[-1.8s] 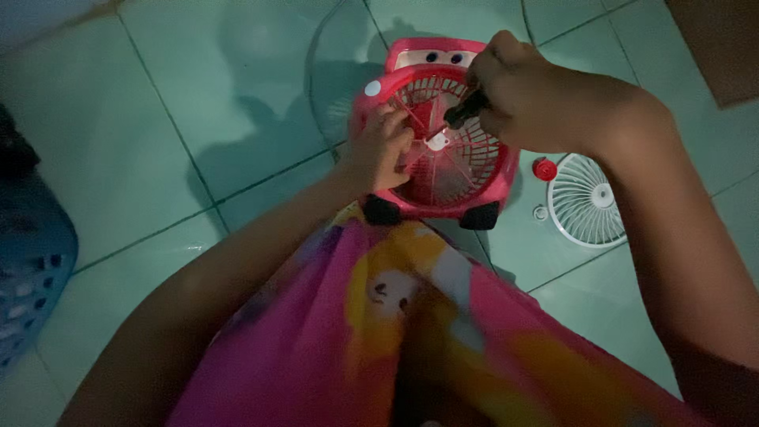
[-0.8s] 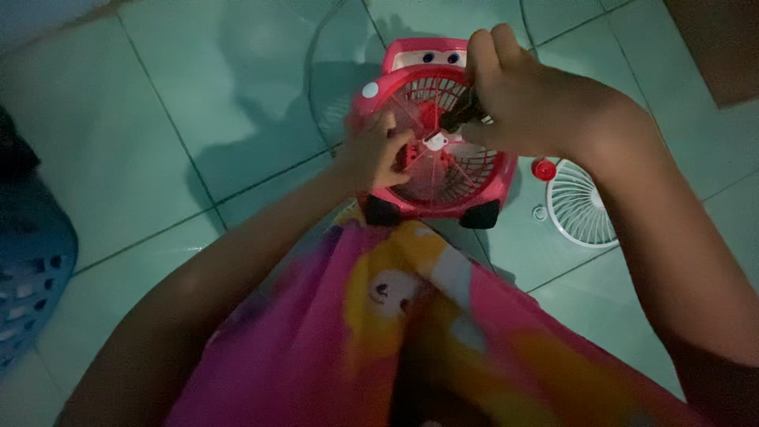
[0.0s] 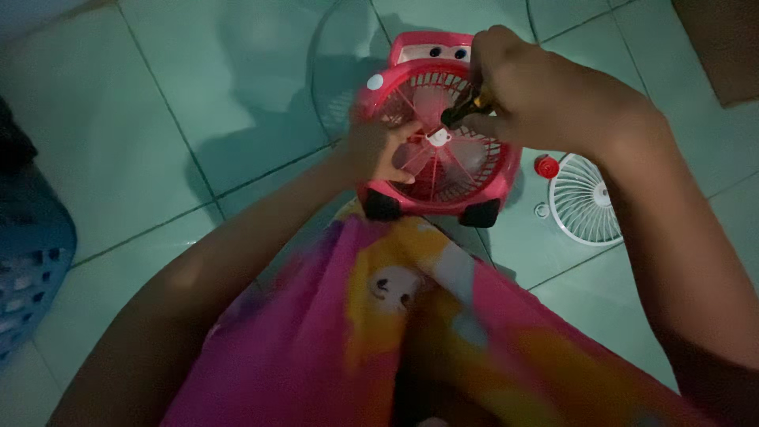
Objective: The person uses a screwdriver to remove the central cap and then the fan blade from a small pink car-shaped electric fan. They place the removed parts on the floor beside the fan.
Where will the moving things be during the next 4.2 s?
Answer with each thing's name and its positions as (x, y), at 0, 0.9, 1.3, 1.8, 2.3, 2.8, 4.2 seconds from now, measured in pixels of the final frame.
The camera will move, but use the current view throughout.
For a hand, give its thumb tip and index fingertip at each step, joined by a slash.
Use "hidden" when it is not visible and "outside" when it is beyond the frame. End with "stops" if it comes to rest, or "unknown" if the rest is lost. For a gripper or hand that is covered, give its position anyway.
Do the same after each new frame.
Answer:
left hand: (410, 184)/(423, 120) (409, 187)/(419, 128) (411, 179)/(417, 127) (406, 179)/(408, 143) (414, 191)/(418, 128) (411, 178)/(407, 141) (413, 186)/(417, 129)
right hand: (471, 127)/(492, 76) (460, 86)/(505, 93) (487, 110)/(503, 58) (459, 121)/(496, 80) (459, 96)/(502, 76) (504, 116)/(511, 71) (470, 99)/(518, 75)

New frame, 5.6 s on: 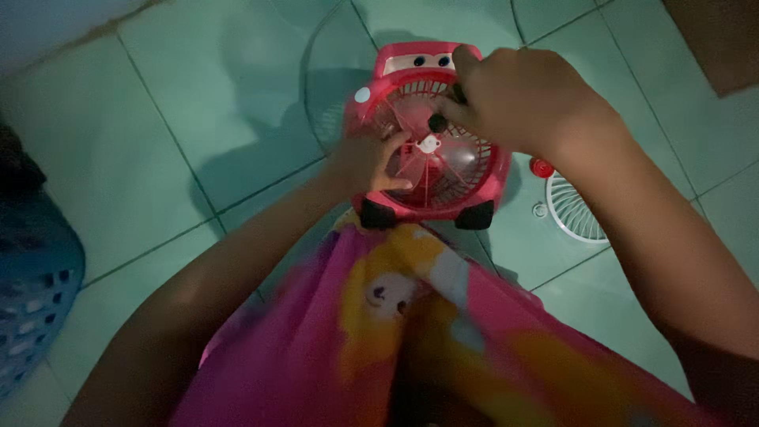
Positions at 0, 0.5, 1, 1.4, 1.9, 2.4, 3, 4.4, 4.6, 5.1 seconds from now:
left hand: (406, 190)/(405, 135) (398, 182)/(400, 138) (397, 184)/(404, 139) (403, 189)/(403, 133) (394, 187)/(389, 152) (400, 193)/(407, 123) (395, 184)/(394, 141) (396, 184)/(395, 137) (401, 190)/(405, 136) (401, 191)/(405, 133)
right hand: (440, 109)/(477, 67) (460, 126)/(464, 73) (431, 99)/(464, 75) (436, 105)/(459, 75) (439, 127)/(460, 83) (452, 133)/(452, 70) (442, 108)/(459, 95) (446, 123)/(473, 75) (446, 121)/(474, 75) (458, 136)/(472, 80)

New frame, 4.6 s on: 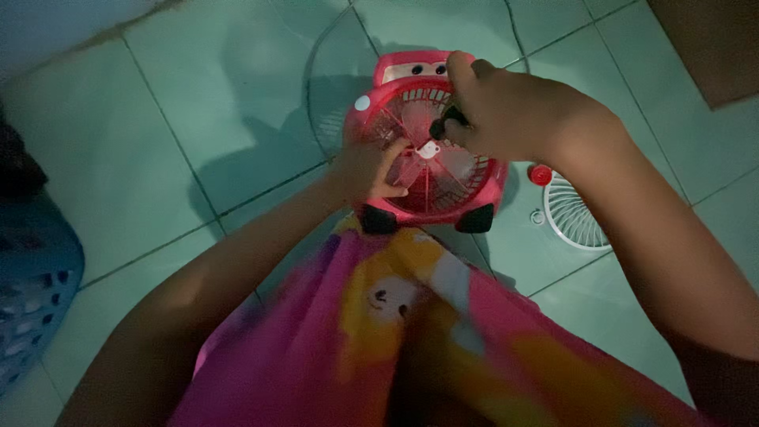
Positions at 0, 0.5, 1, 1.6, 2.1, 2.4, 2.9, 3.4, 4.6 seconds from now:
left hand: (402, 195)/(406, 142) (402, 196)/(406, 139) (394, 193)/(397, 143) (393, 199)/(401, 148) (405, 185)/(400, 149) (404, 192)/(402, 153) (399, 189)/(403, 143) (400, 191)/(395, 159) (401, 187)/(390, 147)
right hand: (447, 128)/(475, 83) (459, 142)/(473, 89) (443, 129)/(459, 90) (460, 119)/(451, 75) (439, 106)/(473, 71) (438, 104)/(467, 71) (473, 155)/(454, 71) (435, 129)/(458, 99) (472, 153)/(463, 95)

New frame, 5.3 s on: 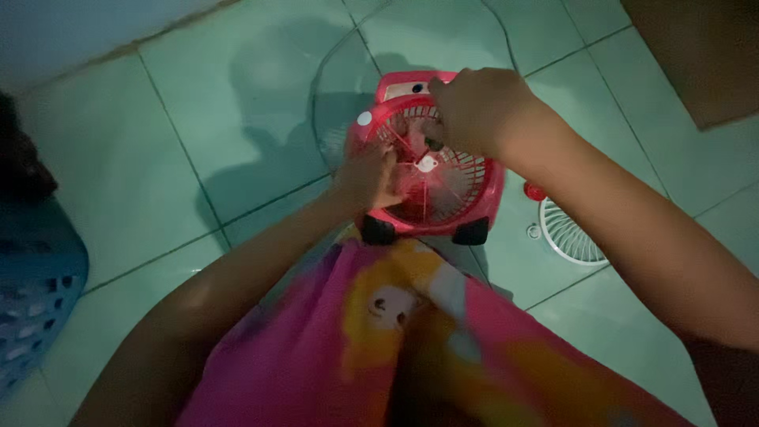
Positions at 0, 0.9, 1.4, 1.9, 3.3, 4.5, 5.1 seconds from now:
left hand: (400, 200)/(387, 159) (406, 201)/(403, 141) (403, 200)/(392, 155) (399, 199)/(397, 157) (401, 192)/(396, 147) (396, 204)/(392, 163) (405, 200)/(398, 144)
right hand: (426, 131)/(449, 99) (437, 141)/(446, 108) (473, 145)/(469, 74) (433, 149)/(431, 95) (459, 127)/(437, 82) (458, 136)/(451, 81) (428, 139)/(443, 89)

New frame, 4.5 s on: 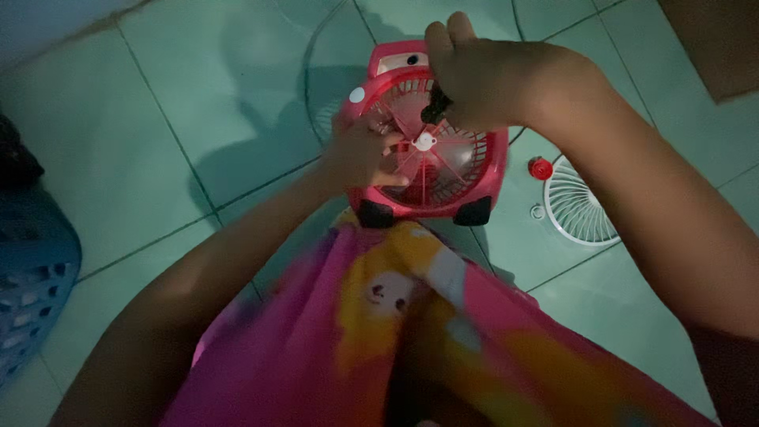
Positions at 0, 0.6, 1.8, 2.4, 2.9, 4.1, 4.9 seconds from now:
left hand: (397, 189)/(393, 146) (406, 185)/(399, 125) (394, 183)/(409, 119) (399, 183)/(384, 147) (405, 180)/(399, 120) (401, 180)/(401, 129) (401, 176)/(390, 128)
right hand: (463, 115)/(456, 54) (430, 118)/(447, 63) (420, 105)/(452, 78) (435, 106)/(474, 66) (436, 109)/(468, 64) (454, 120)/(454, 66) (447, 65)/(482, 64)

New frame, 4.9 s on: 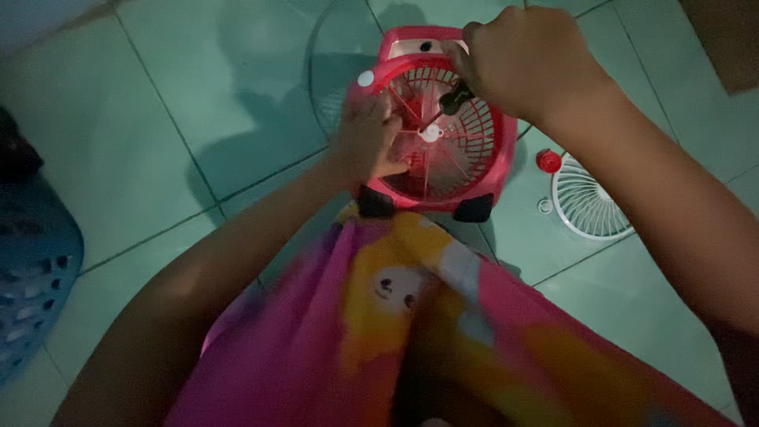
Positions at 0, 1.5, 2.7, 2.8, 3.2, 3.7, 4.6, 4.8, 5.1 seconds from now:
black-handled screwdriver: (454, 98) (452, 99) (448, 98) (447, 99) (442, 91) stops
left hand: (406, 169)/(394, 120) (405, 165)/(404, 115) (406, 167)/(398, 118) (405, 170)/(404, 113) (405, 167)/(387, 121) (406, 170)/(416, 117) (401, 167)/(404, 110) (402, 163)/(397, 113) (402, 166)/(389, 122)
right hand: (456, 54)/(492, 53) (448, 62)/(481, 55) (458, 112)/(467, 48) (456, 114)/(468, 44) (456, 95)/(461, 42) (432, 87)/(447, 15) (431, 72)/(475, 42) (425, 69)/(460, 30) (446, 107)/(463, 61)

